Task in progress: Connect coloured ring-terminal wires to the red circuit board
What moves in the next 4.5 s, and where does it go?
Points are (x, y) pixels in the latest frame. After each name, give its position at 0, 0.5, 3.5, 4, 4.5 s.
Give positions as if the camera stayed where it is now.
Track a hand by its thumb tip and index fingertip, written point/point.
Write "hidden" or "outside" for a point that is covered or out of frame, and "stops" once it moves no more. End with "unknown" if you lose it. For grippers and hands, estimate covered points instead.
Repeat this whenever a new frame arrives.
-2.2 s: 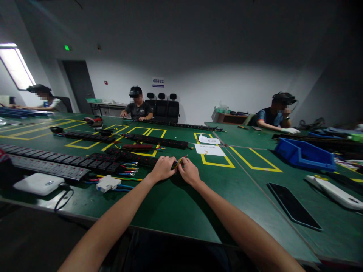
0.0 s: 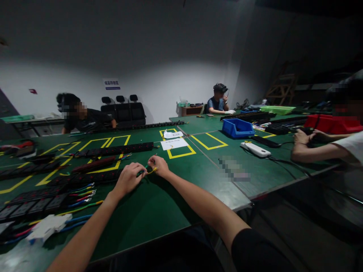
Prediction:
red circuit board with coloured wires: (98, 164) (98, 164) (112, 149) (136, 178) (138, 179)
black socket strip with coloured wires: (99, 178) (103, 176) (64, 180) stops
left hand: (146, 173)/(146, 172) (143, 174)/(144, 171) (127, 157)/(134, 146) (149, 185)/(154, 174) (168, 173)/(168, 166)

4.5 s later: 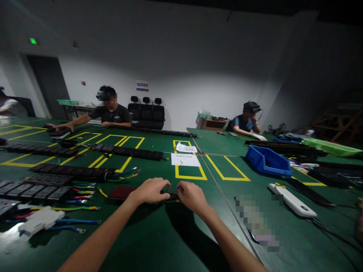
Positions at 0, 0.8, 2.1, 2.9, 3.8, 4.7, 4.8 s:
left hand: (169, 195)/(171, 186) (170, 190)/(171, 183) (172, 190)/(173, 187) (173, 190)/(176, 187) (170, 187)/(170, 186) (173, 195)/(173, 194) (173, 195)/(173, 194)
right hand: (181, 188)/(178, 188) (185, 189)/(183, 190) (179, 190)/(178, 186) (181, 190)/(178, 188) (184, 200)/(183, 195) (176, 195)/(179, 194) (178, 197)/(178, 193)

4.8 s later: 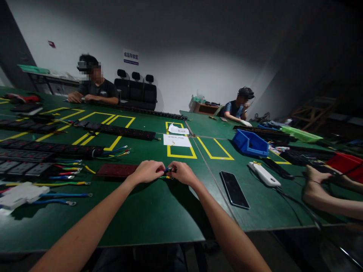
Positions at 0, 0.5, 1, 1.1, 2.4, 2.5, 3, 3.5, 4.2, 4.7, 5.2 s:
left hand: (164, 172)/(164, 172) (160, 173)/(164, 172) (158, 173)/(164, 171) (157, 171)/(164, 170) (164, 170)/(164, 169) (164, 170)/(164, 170) (161, 167)/(164, 164) (159, 166)/(160, 163) (161, 167)/(162, 169) (163, 170)/(163, 170) (163, 169)/(165, 164)
right hand: (168, 174)/(168, 170) (171, 174)/(170, 175) (175, 172)/(171, 166) (174, 170)/(171, 165) (170, 168)/(168, 169) stops

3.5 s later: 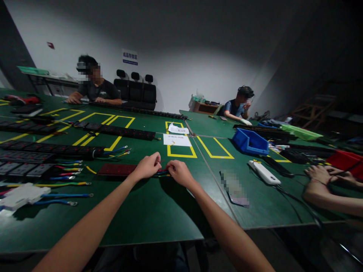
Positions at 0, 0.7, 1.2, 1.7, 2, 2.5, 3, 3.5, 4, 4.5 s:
left hand: (160, 166)/(160, 163) (161, 167)/(163, 168) (164, 169)/(163, 170) (163, 169)/(166, 164) stops
right hand: (171, 168)/(166, 170) (169, 167)/(166, 165) (168, 166)/(167, 165) (169, 166)/(167, 165) (168, 166)/(168, 165) (173, 161)/(173, 168) (171, 168)/(169, 170) (169, 182)/(172, 175) (171, 177)/(172, 177) (170, 172)/(171, 172)

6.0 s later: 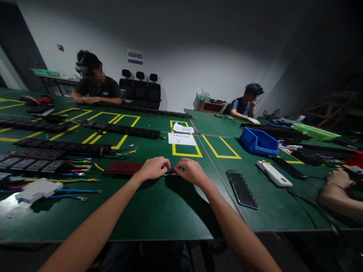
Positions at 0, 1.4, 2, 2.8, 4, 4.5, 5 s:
left hand: (166, 168)/(169, 169) (170, 169)/(168, 169) (171, 169)/(169, 169) (169, 167)/(171, 164) (168, 171)/(171, 170) (169, 170)/(170, 168) (168, 166)/(171, 162)

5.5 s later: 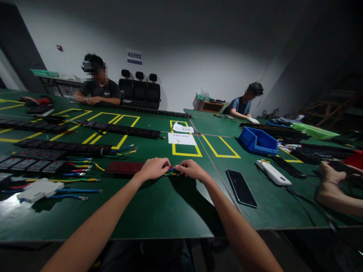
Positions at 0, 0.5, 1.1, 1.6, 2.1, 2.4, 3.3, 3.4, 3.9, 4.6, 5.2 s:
right hand: (176, 167)/(179, 173) (175, 166)/(176, 170) (175, 170)/(176, 168) (174, 169)/(176, 168) (174, 170)/(175, 168) (175, 169)/(176, 168) (176, 167)/(175, 167) (176, 167)/(174, 166) (176, 167)/(174, 166) (177, 165)/(176, 166) (178, 162)/(177, 164)

